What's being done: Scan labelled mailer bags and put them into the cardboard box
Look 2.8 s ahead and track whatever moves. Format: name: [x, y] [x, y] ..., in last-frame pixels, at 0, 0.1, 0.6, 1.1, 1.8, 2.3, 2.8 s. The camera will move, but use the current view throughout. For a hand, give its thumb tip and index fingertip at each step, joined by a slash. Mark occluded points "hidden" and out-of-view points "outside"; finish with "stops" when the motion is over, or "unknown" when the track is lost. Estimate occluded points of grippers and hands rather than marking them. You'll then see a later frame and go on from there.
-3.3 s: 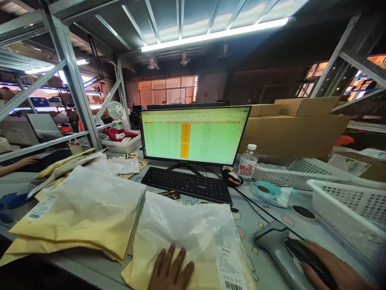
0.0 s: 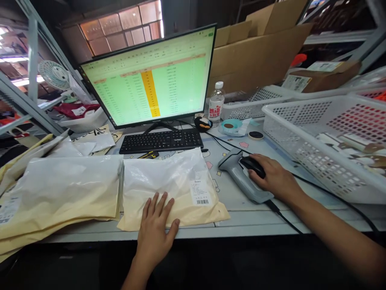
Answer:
left hand: [172, 219]/[174, 201] [172, 220]/[175, 201] [178, 215]/[175, 200] [181, 216]/[175, 199] [179, 214]/[174, 199] [180, 214]/[174, 200] [177, 214]/[175, 200]

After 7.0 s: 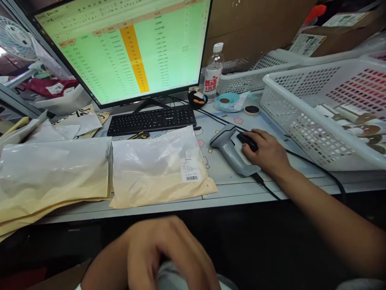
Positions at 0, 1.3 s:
left hand: outside [193, 125]/[184, 116]

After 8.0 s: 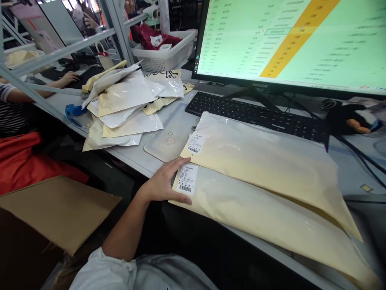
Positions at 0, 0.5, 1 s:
white and yellow mailer bag: [259, 213] [258, 215] [245, 207]
left hand: [193, 205]/[189, 159] [194, 203]/[189, 158] [190, 197]/[186, 160]

